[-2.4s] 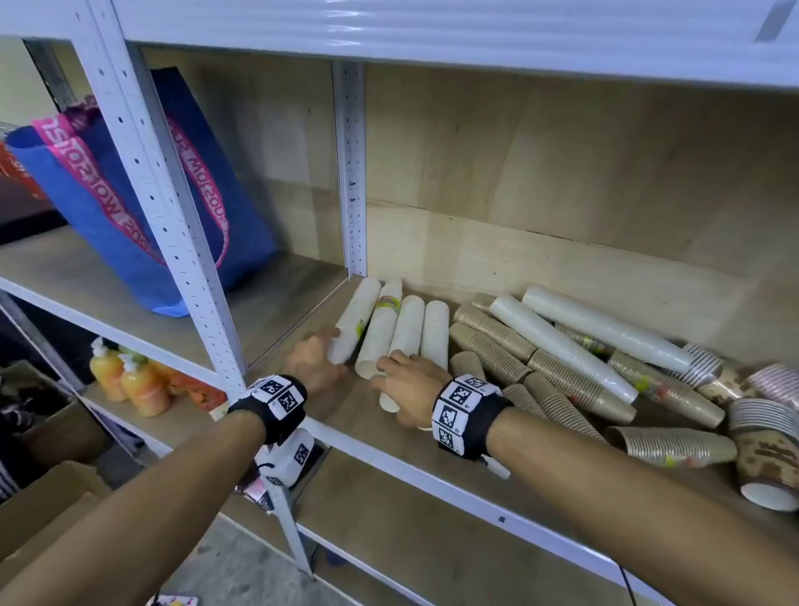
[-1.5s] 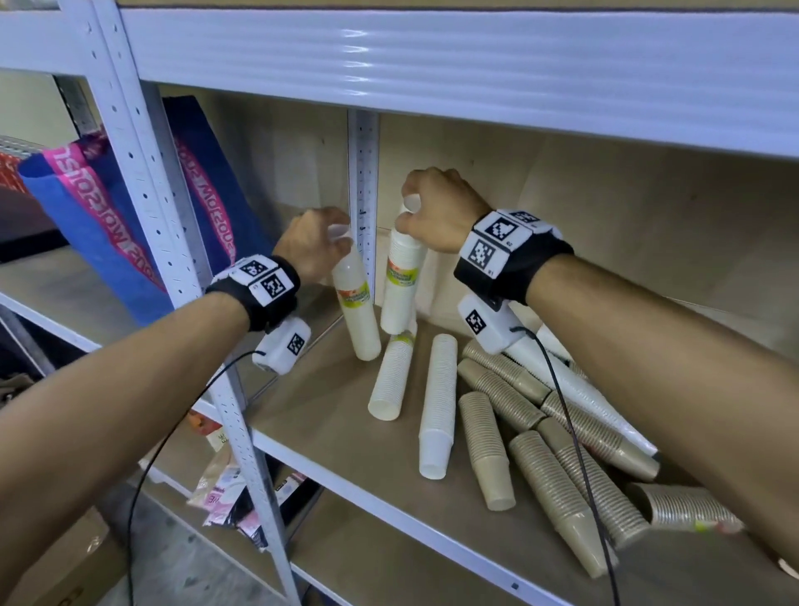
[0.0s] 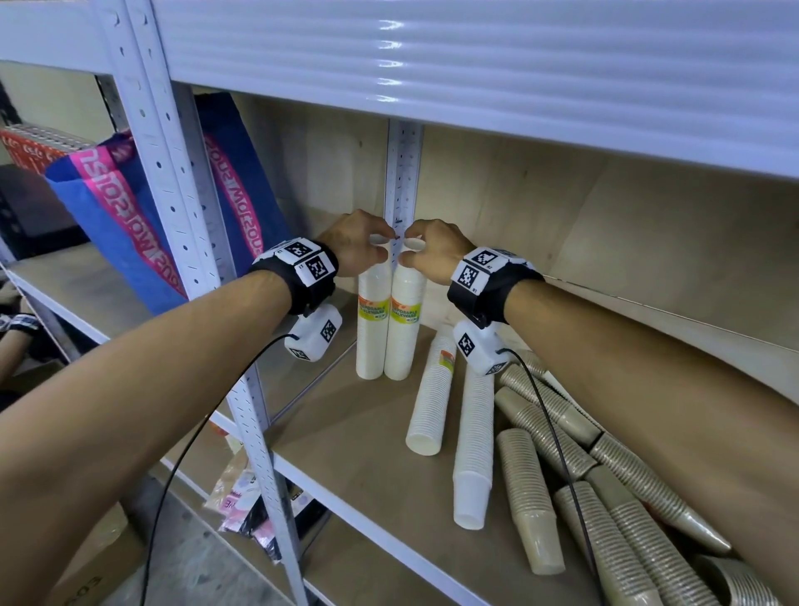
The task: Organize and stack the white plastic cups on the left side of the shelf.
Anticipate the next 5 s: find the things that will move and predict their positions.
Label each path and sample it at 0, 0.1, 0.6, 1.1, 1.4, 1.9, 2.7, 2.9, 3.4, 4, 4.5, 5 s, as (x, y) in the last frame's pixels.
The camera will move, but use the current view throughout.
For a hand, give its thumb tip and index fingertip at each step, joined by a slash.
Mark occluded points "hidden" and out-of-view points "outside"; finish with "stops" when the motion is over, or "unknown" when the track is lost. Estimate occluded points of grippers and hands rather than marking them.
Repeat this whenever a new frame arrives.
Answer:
white cup stack with label: (372, 312) (373, 313) (386, 326) stops
white cup stack with label: (404, 312) (405, 313) (417, 325) stops
white cup stack with label: (432, 394) (432, 394) (432, 394) (432, 394) (435, 395) (437, 392) (413, 394) (412, 397) (428, 325) (434, 338) (435, 349) (435, 351)
white cup stack with label: (474, 444) (474, 444) (474, 444) (474, 444) (481, 455) (476, 447) (450, 441) (449, 438) (479, 360) (477, 359) (473, 357) (471, 354)
left hand: (383, 251)/(394, 236) (383, 250)/(394, 235) (409, 232)/(413, 210) (453, 360)/(443, 344) (448, 399)/(433, 365) (451, 419)/(434, 368) (396, 425)/(392, 381) (391, 428)/(392, 384) (411, 391)/(413, 339) (434, 400)/(433, 343) (447, 325)/(436, 289) (454, 301)/(442, 281)
right hand: (401, 257)/(404, 238) (399, 259)/(404, 244) (433, 282)/(443, 245) (479, 433)/(468, 378) (493, 493)/(470, 425) (486, 506)/(454, 441) (440, 493)/(412, 455) (434, 481)/(414, 456) (471, 329)/(473, 311) (472, 318)/(480, 305) (472, 303)/(477, 283) (471, 299)/(480, 281)

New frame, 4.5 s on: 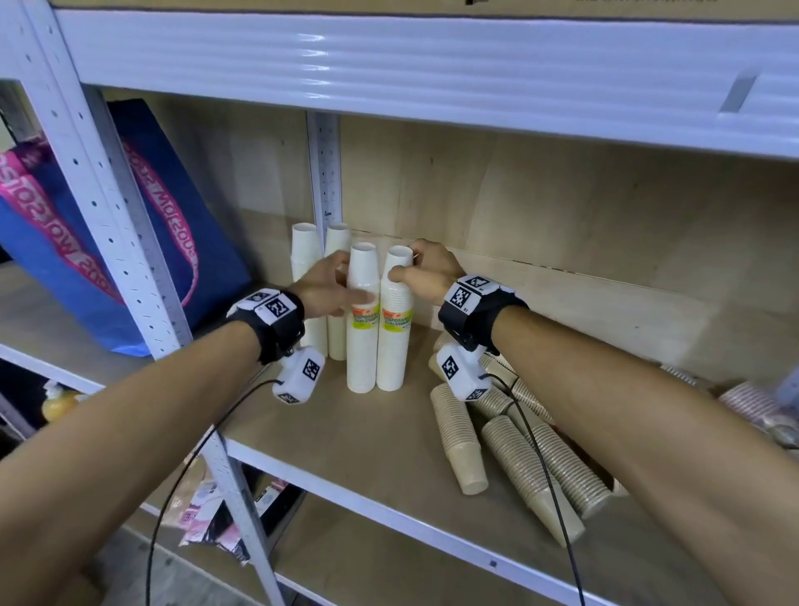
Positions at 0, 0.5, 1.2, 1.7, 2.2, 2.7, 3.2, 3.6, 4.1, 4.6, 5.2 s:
white cup stack with label: (363, 317) (362, 317) (295, 299) (291, 306) (398, 291) stops
white cup stack with label: (396, 319) (395, 318) (340, 302) (334, 310) (354, 289) stops
long white cup stack: (539, 373) (539, 373) (539, 373) (539, 373) (539, 373) (539, 373) (571, 380) (567, 381) (568, 375) (540, 312) (436, 278)
long white cup stack: (574, 350) (574, 350) (574, 350) (574, 350) (574, 350) (574, 350) (596, 346) (576, 340) (578, 341) (593, 326) (519, 287)
left hand: (372, 295)/(362, 267) (376, 274)/(365, 258) (313, 258)/(304, 236) (308, 263)/(303, 243) (381, 196)/(378, 185) (525, 300)/(526, 284) (542, 367)/(550, 353) (537, 377)/(552, 359) (530, 376)/(550, 358) (510, 338)/(515, 304) (433, 302)/(434, 261)
right hand: (391, 273)/(394, 256) (390, 270)/(397, 255) (333, 258)/(346, 247) (325, 263)/(337, 250) (428, 239)/(439, 225) (592, 309)/(605, 297) (624, 376)/(634, 348) (619, 382)/(627, 356) (631, 381)/(630, 353) (636, 337)/(632, 306) (516, 237)/(510, 197)

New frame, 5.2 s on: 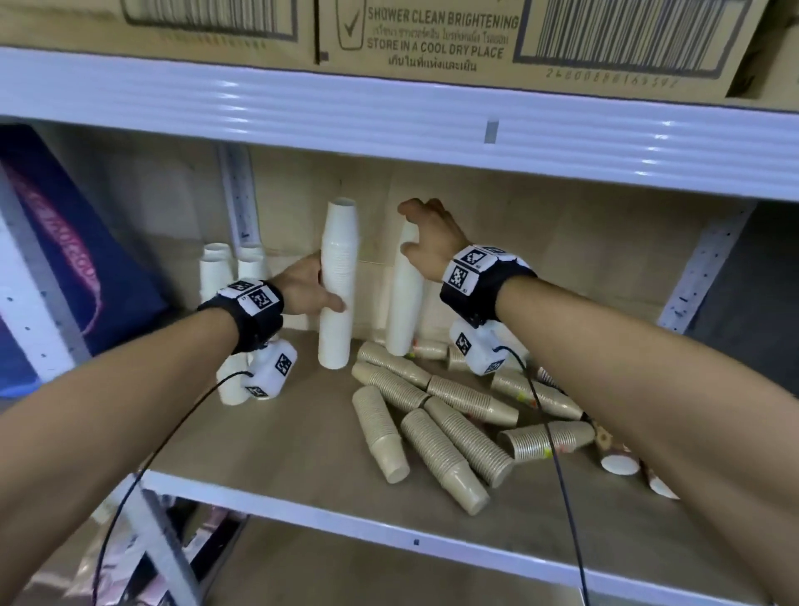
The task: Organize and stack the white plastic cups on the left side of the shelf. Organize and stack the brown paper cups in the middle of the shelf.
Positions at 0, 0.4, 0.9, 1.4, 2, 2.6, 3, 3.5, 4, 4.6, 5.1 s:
long white cup stack: (337, 284) (261, 311) (205, 350) (208, 353) (213, 351) (216, 351) (216, 349) (218, 351) (219, 352) (222, 352) (216, 324)
long white cup stack: (406, 285) (309, 314) (251, 344) (248, 350) (254, 344) (256, 344) (255, 344) (254, 345) (255, 344) (260, 343) (264, 320)
left hand: (344, 309)/(344, 272) (276, 335)/(275, 302) (228, 375)/(217, 333) (226, 342)/(210, 311) (215, 286)/(217, 271) (226, 283)/(226, 267) (229, 278)/(218, 264) (225, 279)/(219, 264) (220, 280)/(225, 266) (222, 280)/(228, 267) (300, 233)/(305, 221)
right hand: (409, 246)/(402, 212) (308, 265)/(299, 233) (242, 299)/(231, 270) (248, 282)/(233, 271) (231, 289)/(246, 282) (237, 274)/(247, 264) (235, 275)/(249, 264) (239, 280)/(241, 278) (245, 282)/(247, 287) (244, 283)/(252, 276) (326, 267)/(331, 249)

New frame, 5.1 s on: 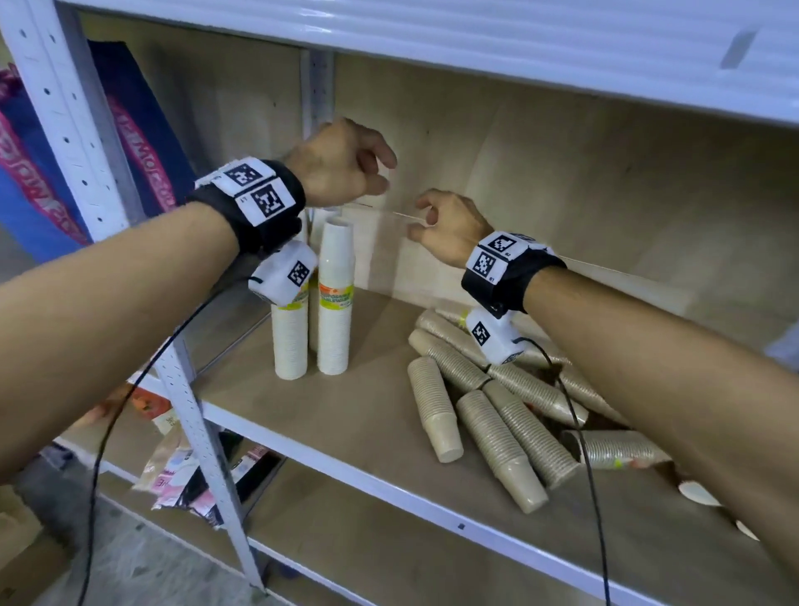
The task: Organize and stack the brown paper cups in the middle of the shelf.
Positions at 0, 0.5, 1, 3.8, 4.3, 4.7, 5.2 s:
brown paper cup stack: (434, 409) (434, 409) (441, 417) (401, 303) (409, 301) (409, 297) (413, 294)
brown paper cup stack: (501, 451) (501, 451) (500, 450) (426, 298) (428, 290) (432, 286) (439, 280)
left hand: (389, 183)/(395, 169) (455, 359)/(475, 340) (430, 427)/(458, 402) (390, 270)/(384, 263) (395, 266)/(389, 257) stops
right hand: (409, 225)/(414, 205) (489, 348)/(502, 333) (485, 444)/(497, 415) (407, 286)/(408, 270) (408, 266)/(410, 266) (409, 270)/(406, 264) (412, 264)/(414, 268)

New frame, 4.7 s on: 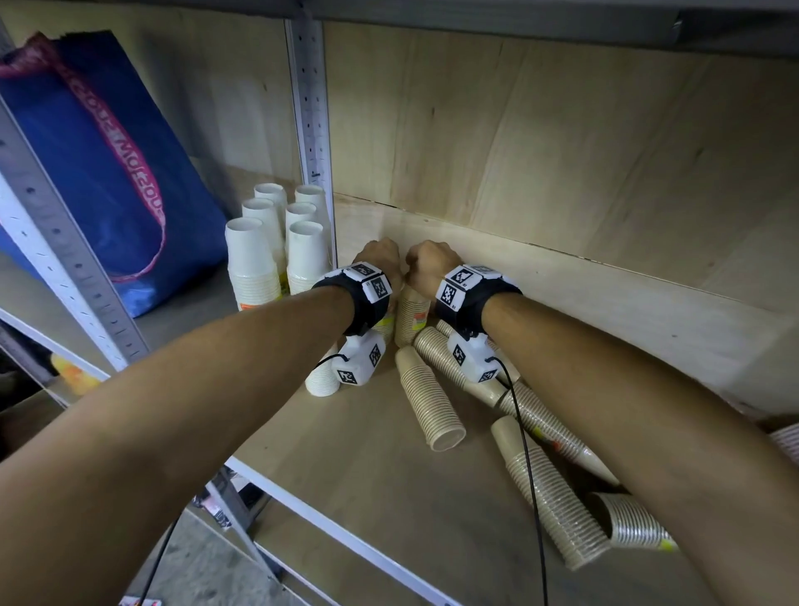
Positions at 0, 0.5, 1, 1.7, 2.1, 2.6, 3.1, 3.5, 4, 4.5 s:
brown paper cup stack: (386, 324) (386, 322) (384, 323) (334, 320) stops
brown paper cup stack: (411, 312) (412, 310) (409, 314) (379, 310) stops
brown paper cup stack: (431, 399) (431, 399) (431, 399) (433, 408) (436, 404) (433, 401) (415, 372) (403, 358) (409, 362) (411, 360)
brown paper cup stack: (449, 362) (449, 362) (449, 362) (449, 362) (444, 361) (442, 362) (451, 368) (437, 381) (435, 387) (436, 391)
left hand: (390, 270)/(390, 255) (393, 272)/(390, 262) (408, 268)/(407, 246) (413, 388)/(432, 374) (408, 394)/(437, 375) (397, 401)/(426, 379) (404, 352)/(422, 332) (409, 337)/(428, 320) (427, 326)/(438, 312) (430, 323)/(434, 305)
right hand: (410, 277)/(409, 269) (413, 271)/(418, 275) (415, 272)/(423, 265) (467, 363)/(473, 339) (469, 385)/(473, 363) (473, 388)/(477, 371) (481, 351)/(483, 333) (461, 337)/(454, 317) (453, 327)/(452, 314) (453, 328)/(463, 315)

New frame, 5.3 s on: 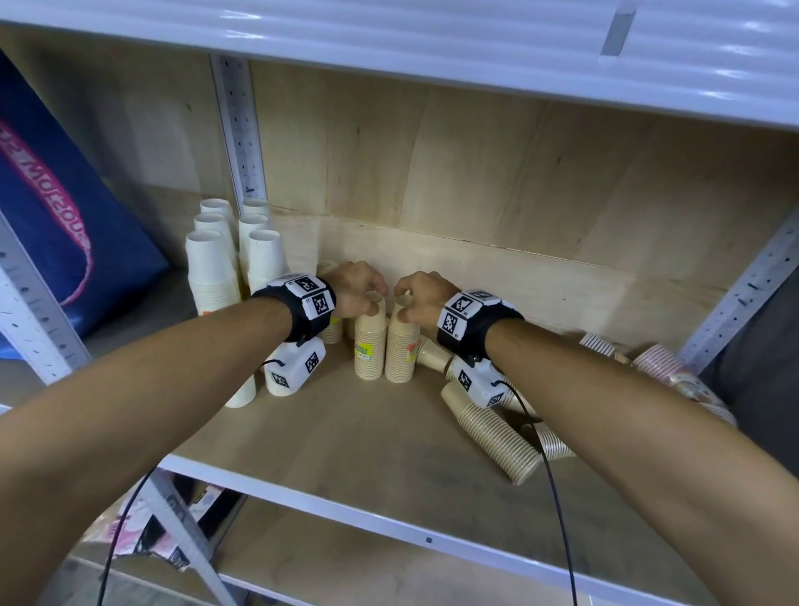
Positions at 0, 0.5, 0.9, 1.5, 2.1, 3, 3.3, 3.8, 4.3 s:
brown paper cup stack: (370, 340) (371, 338) (366, 334) (334, 323) (333, 316) (332, 305) stops
brown paper cup stack: (402, 342) (404, 340) (399, 334) (366, 313) (368, 305) stops
brown paper cup stack: (434, 356) (434, 356) (434, 356) (434, 356) (434, 356) (431, 358) (430, 358) (425, 336) (431, 356)
brown paper cup stack: (492, 432) (492, 432) (492, 432) (492, 432) (492, 432) (479, 425) (477, 424) (479, 383) (468, 371)
left hand: (378, 308)/(384, 293) (383, 306)/(388, 294) (376, 303)/(380, 292) (335, 282)/(334, 278) (404, 300)/(411, 278) (426, 362)/(440, 341) (422, 363)/(435, 357) (442, 336)/(440, 311) (436, 348)/(439, 324)
right hand: (401, 315)/(396, 294) (400, 314)/(395, 295) (390, 311)/(395, 295) (359, 300)/(361, 291) (403, 308)/(413, 287) (457, 428)/(471, 398) (456, 431)/(470, 398) (456, 379)/(478, 345) (457, 366)/(480, 337)

